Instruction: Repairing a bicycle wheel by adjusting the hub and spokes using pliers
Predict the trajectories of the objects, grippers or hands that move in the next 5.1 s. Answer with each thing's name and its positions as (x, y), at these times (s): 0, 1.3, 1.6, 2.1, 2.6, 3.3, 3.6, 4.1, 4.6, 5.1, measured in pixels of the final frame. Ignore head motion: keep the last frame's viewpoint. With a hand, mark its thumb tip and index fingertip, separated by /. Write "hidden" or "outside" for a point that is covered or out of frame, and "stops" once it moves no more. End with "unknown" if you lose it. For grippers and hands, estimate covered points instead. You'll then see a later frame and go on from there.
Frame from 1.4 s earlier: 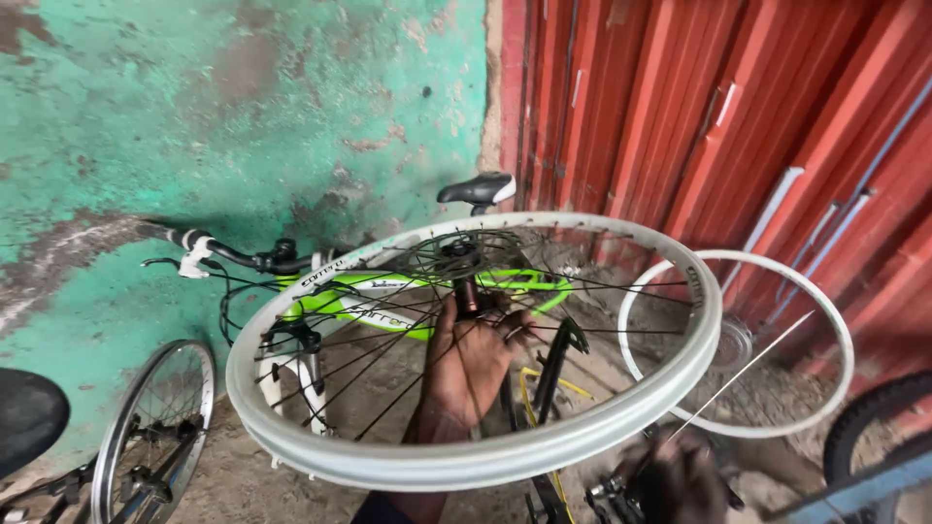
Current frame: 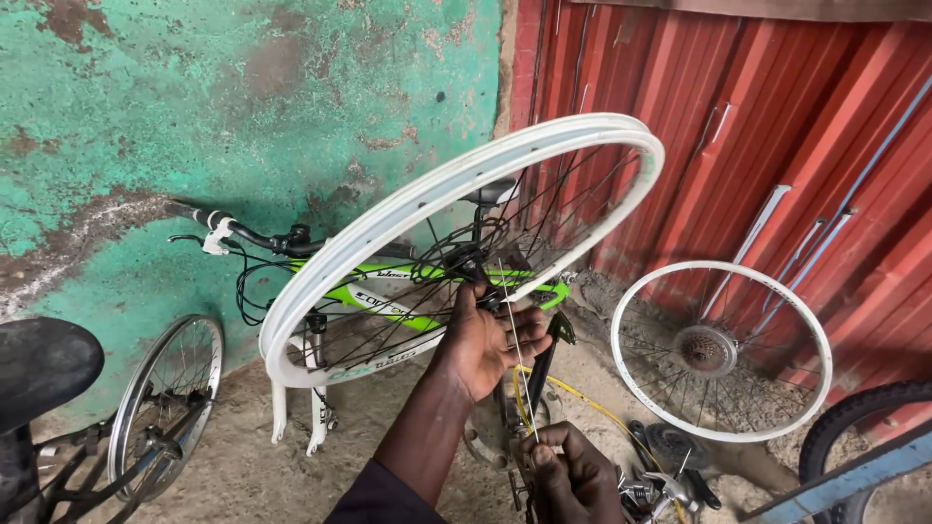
white bicycle wheel with disc brake rotor: (466, 262) (418, 276) (415, 277) (436, 277) (449, 272) (456, 278) (468, 283) (480, 292) (503, 325) (510, 326)
loose white spoke: (521, 370) (499, 377) (496, 369) (501, 365) (508, 365) (509, 366) (506, 362) (504, 371) (505, 386) (486, 408)
left hand: (480, 287)/(512, 307) (448, 297)/(463, 315) (448, 298)/(466, 315) (460, 306)/(485, 325) (467, 313)/(510, 331) (473, 316)/(518, 327) (479, 320)/(520, 332) (479, 322)/(507, 347) (496, 330)/(516, 342) (507, 343)/(519, 344)
right hand: (538, 453)/(523, 455) (537, 459)/(537, 465) (536, 454)/(534, 463) (539, 437)/(534, 447) (541, 429)/(537, 438) (541, 430)/(535, 441) (535, 427)/(526, 434) (525, 431)/(512, 439) (513, 443)/(503, 443) (505, 439)/(492, 437)

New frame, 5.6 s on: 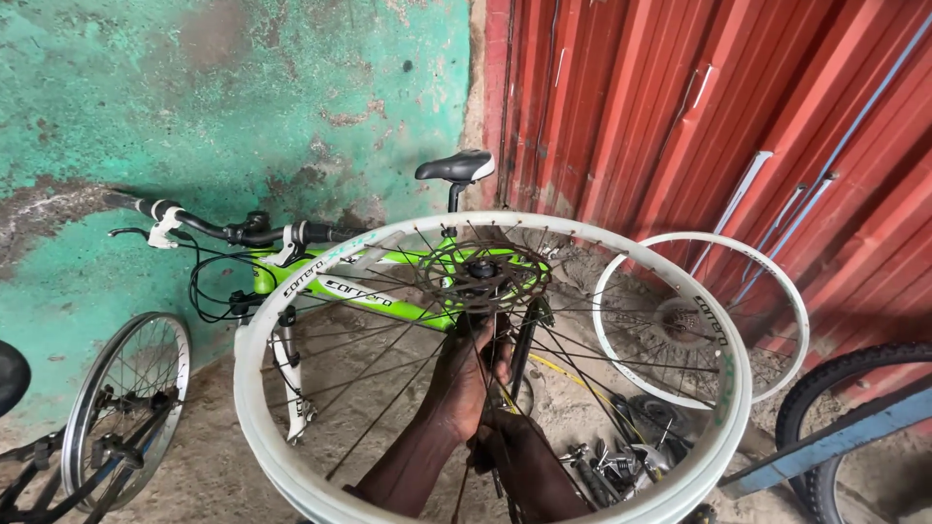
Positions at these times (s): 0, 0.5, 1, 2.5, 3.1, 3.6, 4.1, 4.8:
white bicycle wheel with disc brake rotor: (485, 303) (479, 297) (450, 297) (519, 306) (535, 304) (558, 301) (556, 303) (551, 307)
loose white spoke: (485, 381) (477, 375) hidden hidden (491, 349) hidden hidden hidden
left hand: (489, 325)/(499, 327) (485, 323)/(486, 333) (458, 321)/(457, 321) (472, 331)/(501, 331) (492, 353)/(500, 340) (488, 359)/(495, 352) (506, 359)/(511, 351) (511, 358)/(518, 351)
right hand: (484, 423)/(469, 437) (499, 440)/(489, 428) (699, 401)/(715, 365) (582, 372)/(571, 377) (605, 361)/(593, 359) (621, 353)/(608, 351) (613, 362)/(606, 366) (610, 366)/(602, 374)

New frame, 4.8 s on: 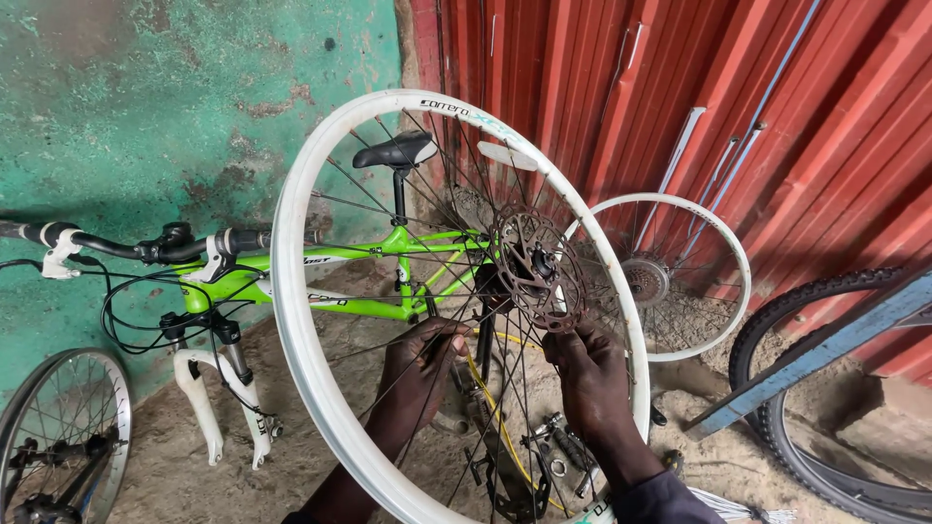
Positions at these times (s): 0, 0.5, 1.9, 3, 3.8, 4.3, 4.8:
white bicycle wheel with disc brake rotor: (498, 285) (496, 289) (488, 295) (499, 305) (614, 324) (570, 368) (558, 371)
loose white spoke: hidden hidden hidden hidden (456, 329) (482, 349) (474, 319)
left hand: (462, 343)/(469, 335) (462, 342)/(468, 334) (464, 342)/(460, 334) (472, 351)/(474, 348) (442, 339)/(450, 336) (471, 347)/(479, 348) (456, 339)/(460, 342)
right hand: (562, 338)/(554, 346) (555, 335)/(542, 340) (534, 350)/(520, 356) (556, 349)/(536, 351) (648, 356)/(628, 353) (602, 345)/(590, 354) (565, 349)/(557, 367)

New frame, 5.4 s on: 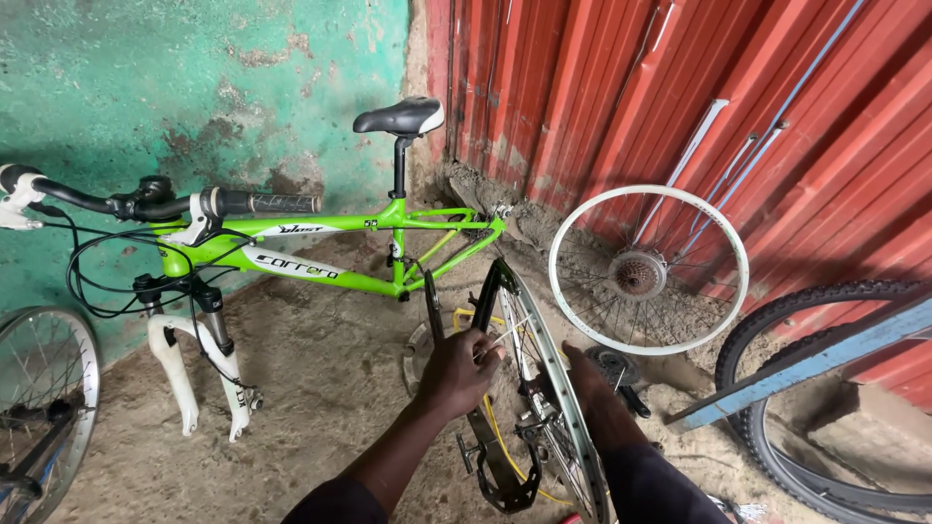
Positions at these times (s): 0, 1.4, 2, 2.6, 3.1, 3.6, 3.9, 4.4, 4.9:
white bicycle wheel with disc brake rotor: (550, 400) (557, 407) (553, 403) (579, 382) (575, 304) (490, 320) (455, 318) (439, 322) (439, 325)
loose white spoke: (507, 335) (508, 356) (567, 346) (550, 351) (544, 453) (592, 406) (619, 379) (661, 337) (554, 344)
left hand: (492, 353)/(488, 357) (480, 348)/(483, 360) (491, 347)/(498, 354) (480, 364)/(476, 344) (524, 363)/(533, 359) (502, 338)/(517, 341) (477, 340)/(498, 331) (444, 341)/(476, 331) (442, 334)/(467, 325)
right hand: (560, 343)/(550, 363) (527, 358)/(539, 368) (538, 352)/(554, 352) (576, 342)/(596, 341) (543, 388)/(561, 391) (410, 485)/(426, 429) (566, 340)/(564, 339) (706, 292)/(681, 296) (566, 336)/(549, 329)

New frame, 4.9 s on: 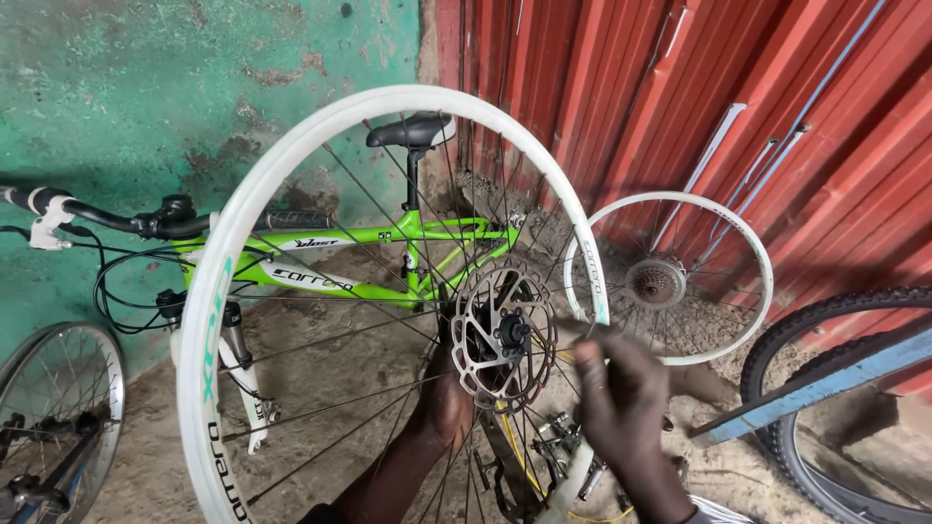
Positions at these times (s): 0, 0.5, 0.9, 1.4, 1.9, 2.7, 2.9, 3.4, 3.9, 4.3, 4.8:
white bicycle wheel with disc brake rotor: (454, 332) (451, 323) (446, 316) (438, 307) (460, 316) (460, 314) (451, 309) (444, 304) (444, 305) (446, 311) (432, 307)
loose white spoke: (571, 351) (554, 333) (544, 333) (500, 430) (504, 388) (503, 415) (491, 406) (622, 329) (610, 344) (606, 351) (560, 355)
left hand: (458, 342)/(483, 331) (453, 332)/(483, 331) (444, 331)/(480, 332) (438, 322)/(472, 323) (473, 330)/(499, 338) (475, 333)/(499, 336) (459, 323)/(488, 331) (440, 320)/(481, 328) (443, 320)/(479, 337) (445, 323)/(485, 330) (429, 314)/(469, 318)
right hand: (583, 343)/(565, 336) (556, 340)/(593, 315) (567, 346)/(559, 346) (501, 398)/(494, 359) (499, 411)/(511, 346) (506, 416)/(494, 337) (490, 413)/(493, 344) (571, 323)/(588, 333) (579, 354)/(577, 349) (558, 362)/(562, 362) (577, 358)/(574, 371)

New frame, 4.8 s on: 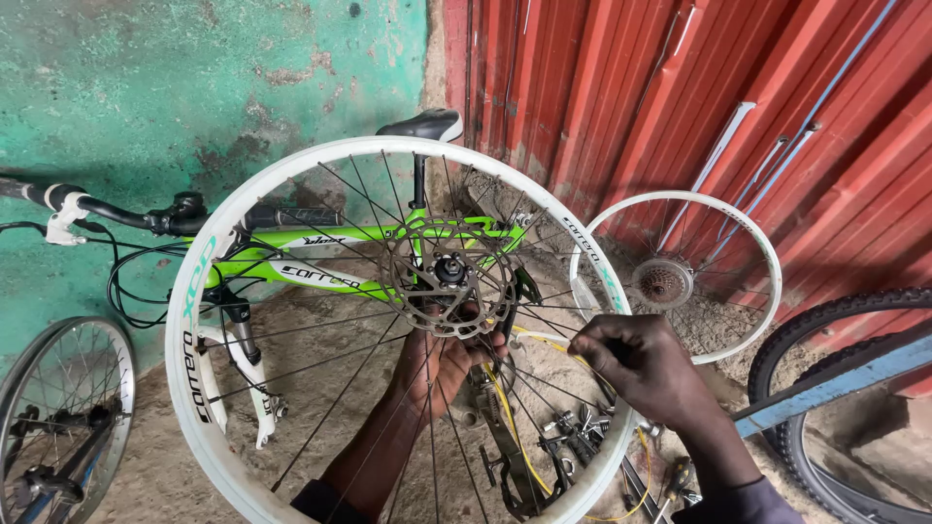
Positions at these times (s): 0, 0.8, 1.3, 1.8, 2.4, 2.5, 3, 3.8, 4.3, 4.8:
white bicycle wheel with disc brake rotor: (437, 297) (460, 305) (464, 303) (459, 302) (463, 306) (463, 306) (463, 306) (471, 313) (472, 311) (487, 318)
loose white spoke: (565, 345) (625, 346) (647, 334) (558, 332) (560, 339) (561, 339) (659, 337) (587, 345) (547, 349) (583, 351)
left hand: (434, 304)/(474, 309) (460, 314)/(497, 324) (462, 320)/(500, 332) (464, 314)/(494, 323) (475, 315)/(502, 309) (476, 317)/(504, 309) (477, 325)/(479, 313) (491, 352)/(496, 342) (489, 334)/(510, 326) (511, 347)/(522, 354)
right hand: (581, 347)/(578, 360) (572, 328)/(566, 319) (605, 314)/(596, 311) (577, 334)/(568, 334) (565, 340)/(563, 345) (576, 336)/(570, 339) (596, 326)/(591, 333) (557, 344)/(560, 347) (574, 355)/(565, 360) (566, 359)/(565, 354)

